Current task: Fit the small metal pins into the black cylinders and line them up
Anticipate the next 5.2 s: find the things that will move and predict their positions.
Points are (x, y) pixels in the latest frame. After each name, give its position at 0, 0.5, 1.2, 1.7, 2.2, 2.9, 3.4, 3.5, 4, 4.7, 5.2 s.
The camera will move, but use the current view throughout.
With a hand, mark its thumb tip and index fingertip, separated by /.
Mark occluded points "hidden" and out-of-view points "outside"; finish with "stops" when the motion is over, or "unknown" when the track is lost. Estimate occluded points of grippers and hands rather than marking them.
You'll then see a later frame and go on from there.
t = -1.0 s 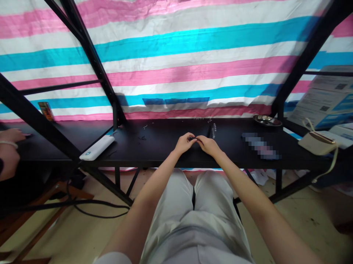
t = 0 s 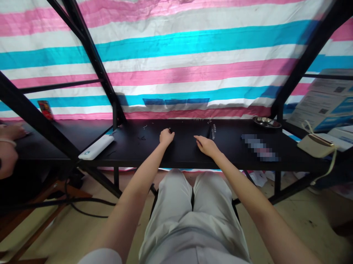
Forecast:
black cylinder with metal pin: (170, 131) (160, 132) stops
black cylinder: (209, 133) (209, 133) (209, 133) (209, 133) (198, 136) (192, 136) (193, 138) (192, 138) (193, 139) (184, 136) (165, 133)
small metal pin: hidden hidden hidden hidden (213, 135) (200, 136) (200, 138) (200, 138) (197, 140) hidden hidden
left hand: (174, 134)/(172, 135) (162, 136)/(160, 135) (177, 140)/(174, 141) (205, 139)/(209, 131) (199, 137)/(199, 136) (191, 137)/(190, 136) (193, 139)/(192, 137) (193, 139)/(192, 138) (195, 141)/(194, 141) (186, 140)/(184, 141) (167, 136)/(165, 137)
right hand: (198, 142)/(194, 136) (199, 142)/(194, 138) (217, 134)/(216, 131) (217, 138)/(218, 135) (212, 137)/(215, 138) (203, 139)/(204, 140) (203, 140)/(204, 141) (203, 140)/(203, 141) (197, 142)/(198, 143) (195, 145)/(195, 143) (196, 145)/(195, 144)

